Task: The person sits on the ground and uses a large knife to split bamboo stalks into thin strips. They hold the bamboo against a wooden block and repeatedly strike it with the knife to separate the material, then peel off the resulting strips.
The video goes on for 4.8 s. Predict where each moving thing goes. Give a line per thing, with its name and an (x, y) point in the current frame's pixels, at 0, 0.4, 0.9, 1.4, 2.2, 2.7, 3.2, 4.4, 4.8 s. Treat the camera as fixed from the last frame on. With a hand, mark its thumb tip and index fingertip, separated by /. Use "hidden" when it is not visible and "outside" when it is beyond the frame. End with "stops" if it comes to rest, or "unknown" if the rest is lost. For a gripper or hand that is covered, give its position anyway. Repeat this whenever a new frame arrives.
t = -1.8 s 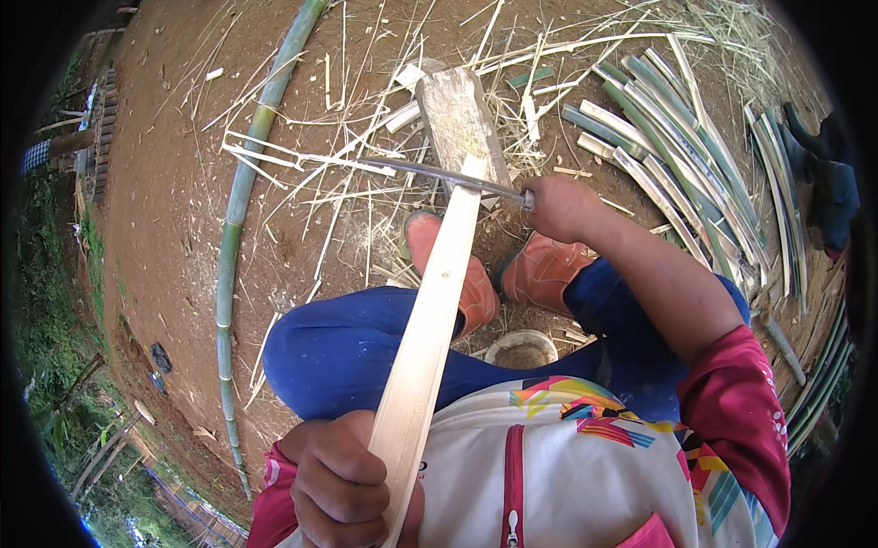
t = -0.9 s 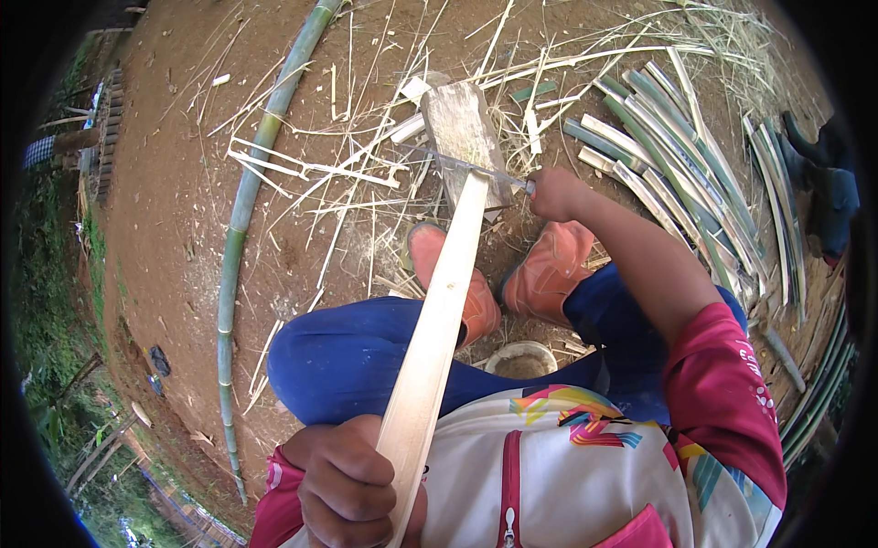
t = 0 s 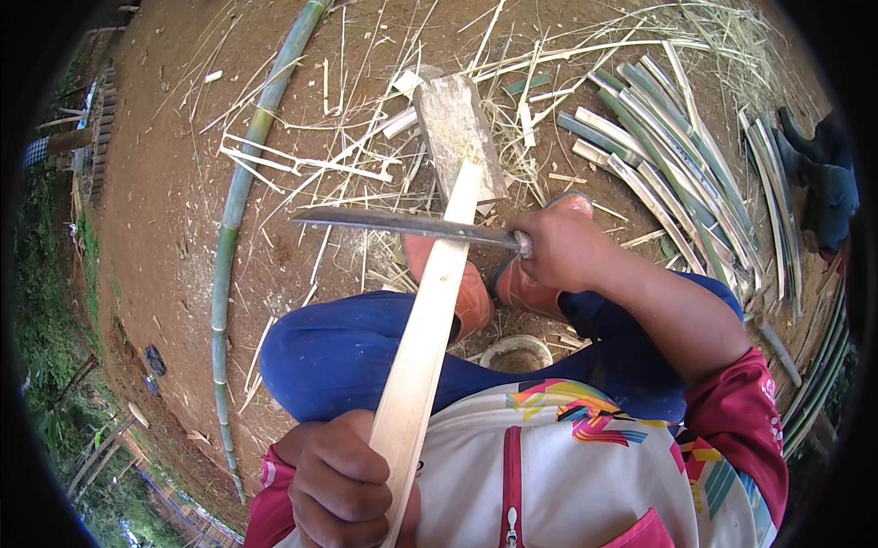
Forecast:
machete with orange handle: (432, 227) (448, 199) (469, 179) (490, 168) (424, 256) (439, 213) (457, 187) (450, 200) (458, 180)
left hand: (446, 513)/(378, 534) (446, 507)/(377, 532) (440, 511)/(374, 531) (446, 526)/(380, 530) outside/(378, 535) outside/(379, 544) outside/(375, 542) outside/(378, 532) outside/(383, 536)
right hand: (529, 257)/(518, 239) (535, 232)/(526, 216) (540, 215)/(534, 199) (545, 204)/(542, 195) (529, 293)/(522, 273) (532, 251)/(524, 234) (536, 220)/(531, 207) (534, 233)/(525, 217) (537, 210)/(528, 197)

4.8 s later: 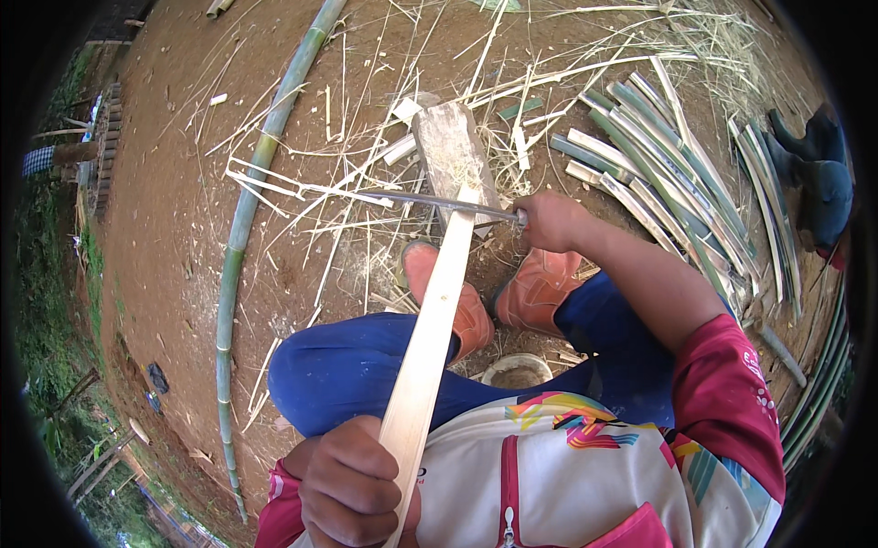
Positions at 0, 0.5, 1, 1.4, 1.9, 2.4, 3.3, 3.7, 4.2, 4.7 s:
machete with orange handle: (456, 205) (472, 187) (494, 161) (545, 160) (534, 247) (548, 293) (560, 255) (555, 261) (551, 265) (567, 252)
wide green bamboo slat with pale inner face: (429, 342) (430, 342) (339, 366) (221, 251) (230, 309) (282, 253) (283, 187) (211, 189) (61, 268) (296, 277)
left hand: outside/(385, 534) outside/(378, 535) (294, 526)/(270, 474) (232, 240)/(244, 209) (96, 300)/(118, 261) (248, 237)/(294, 196) (421, 248)/(371, 249) (374, 245)/(346, 263) (138, 259)/(146, 258) (336, 296)/(336, 307)
right hand: (531, 232)/(522, 219) (534, 208)/(527, 199) (545, 208)/(548, 202) (570, 244)/(574, 234) (531, 335)/(538, 319) (516, 378)/(527, 359) (528, 327)/(539, 316) (527, 330)/(536, 319) (530, 332)/(537, 320) (556, 325)/(563, 317)

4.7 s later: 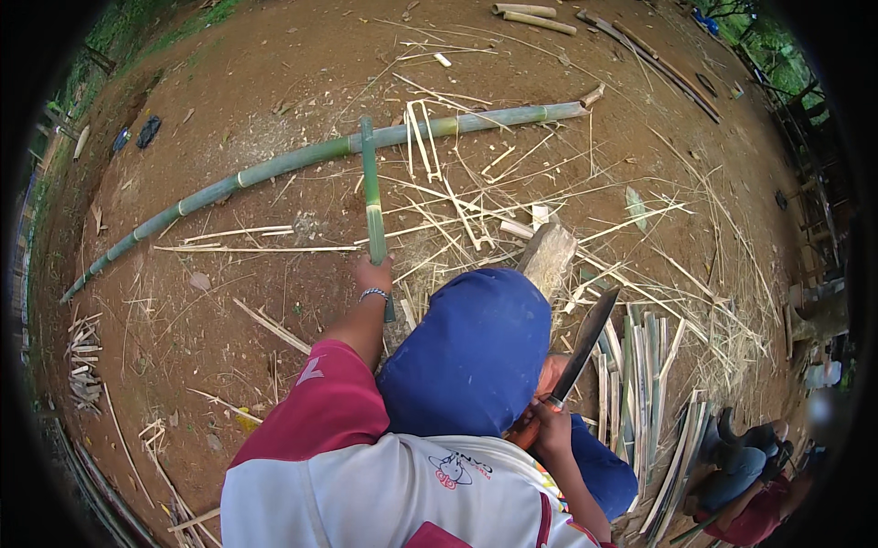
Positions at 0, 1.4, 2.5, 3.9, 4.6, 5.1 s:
machete with orange handle: (576, 363) (587, 347) (598, 379) (734, 239) (692, 283) (665, 317)
wide green bamboo slat with pale inner face: (373, 212) (378, 198) (404, 189) stops
narrow dark green bamboo slat: hidden hidden hidden (699, 294) (597, 220) (550, 173)
left hand: (391, 255)/(376, 261) (409, 260)/(398, 255) (466, 335)/(488, 295) (711, 299)/(712, 269) (603, 158)/(602, 128) (562, 128)/(555, 123)
right hand: (532, 402)/(539, 401) (552, 386)/(560, 377) (592, 409)/(596, 410) (687, 329)/(703, 324) (627, 348)/(639, 347) (607, 355)/(611, 353)

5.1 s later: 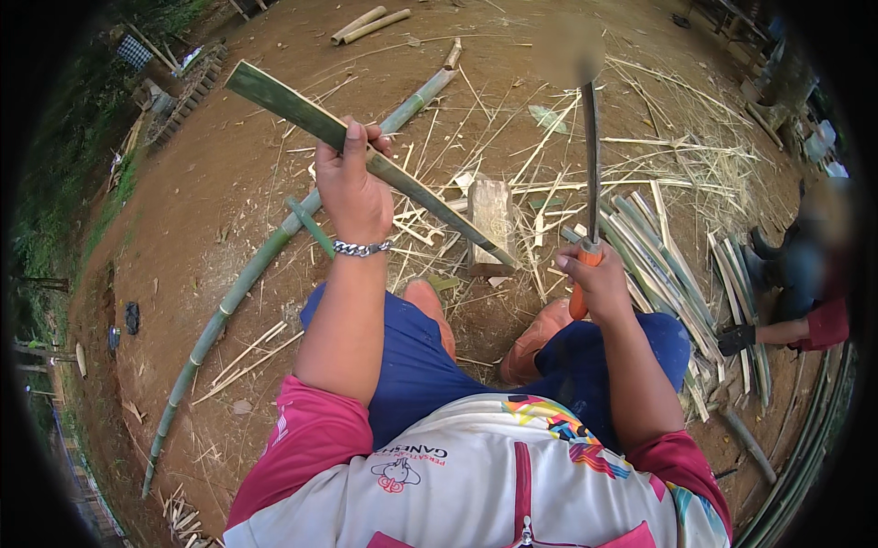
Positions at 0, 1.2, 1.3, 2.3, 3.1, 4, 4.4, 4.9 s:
machete with orange handle: (593, 192) (633, 193) (639, 188) (753, 269) (591, 246) (450, 244) (426, 254) (446, 256)
narrow dark green bamboo slat: (373, 162) (389, 168) (391, 170) (411, 178) (382, 185) (437, 238) (455, 264) (461, 269)
left hand: (353, 128)/(354, 126) (352, 146)/(371, 147) (359, 143)/(377, 145) (401, 134)/(410, 144) (379, 171)/(398, 184) (383, 246)/(413, 253) (418, 291)/(439, 281) (432, 309)/(449, 292)
right hand: (559, 260)/(567, 255) (594, 244)/(605, 246) (602, 241)/(612, 244) (663, 329)/(673, 324) (553, 331)/(567, 323) (497, 305)/(501, 293) (493, 322)/(496, 306) (501, 325)/(505, 309)

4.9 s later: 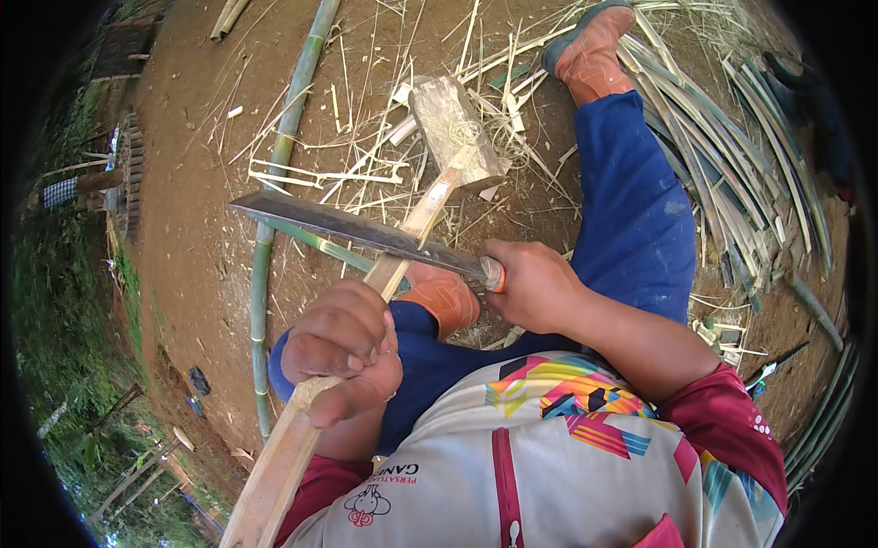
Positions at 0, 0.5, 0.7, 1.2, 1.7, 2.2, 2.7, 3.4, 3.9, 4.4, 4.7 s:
machete with orange handle: (380, 238) (384, 230) (412, 215) (525, 130) (515, 133) (510, 129) (510, 123) (497, 119) (499, 119) (503, 116) (531, 81)
narrow dark green bamboo slat: (350, 329) (336, 310) (319, 300) (199, 246) (390, 135) (408, 156) (433, 177) (428, 187) stops
left hand: (316, 441)/(351, 368) (274, 419)/(328, 356) (253, 406)/(305, 339) (101, 255)/(138, 250) (414, 136)/(394, 155) (430, 158)/(412, 170) (454, 182)/(406, 164) (449, 190)/(421, 174) (450, 192)/(422, 177) (451, 190)/(423, 177) (453, 187)/(425, 170)
right hand: (489, 292)/(487, 268) (490, 282)/(493, 263) (480, 285)/(490, 265) (512, 173)/(523, 169) (507, 175)/(522, 172) (505, 173)/(520, 170) (507, 168)/(520, 164) (504, 163)/(513, 158) (504, 163)/(513, 158) (518, 158)/(526, 153) (548, 123)/(556, 116)

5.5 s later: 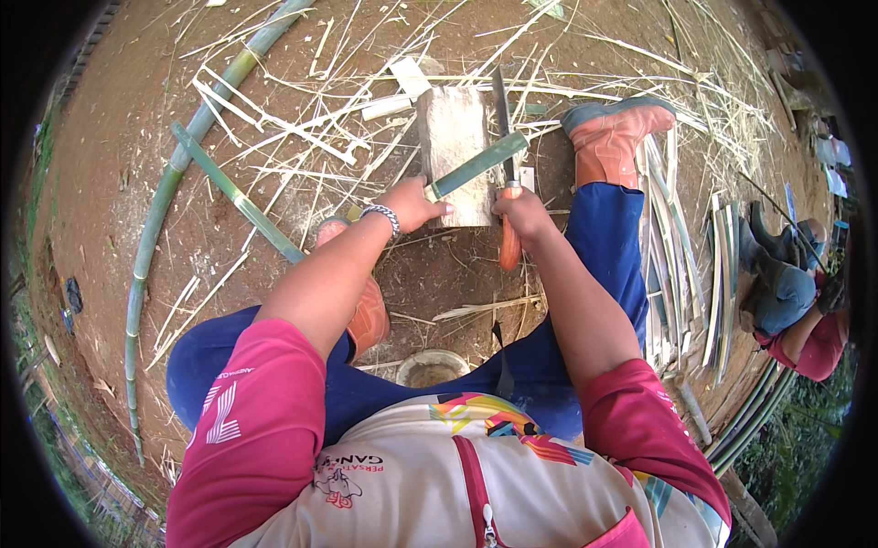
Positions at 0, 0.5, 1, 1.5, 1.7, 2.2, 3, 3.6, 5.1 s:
machete with orange handle: (508, 158) (508, 178) (549, 180) (552, 258) (549, 247) (552, 234) (520, 213) (462, 251) (450, 127)
narrow dark green bamboo slat: (432, 192) (431, 202) (384, 118) (81, 210) (54, 353) (156, 410) (323, 532) (318, 474) (268, 328)
wooden chopping block: (457, 156) (462, 167) (471, 173) (471, 173) (471, 173) (471, 173) (471, 173) (471, 173) hidden
left hand: (451, 212)/(425, 188) (448, 224)/(425, 191) (428, 136)/(393, 140) unknown
right hand: (493, 207)/(496, 202) (485, 225)/(490, 217) (510, 212)/(514, 207) (495, 301)/(500, 288) (495, 296)/(500, 284) (497, 279)/(510, 271) (483, 291)/(499, 273) (456, 364)/(474, 325) (460, 301)/(454, 271)

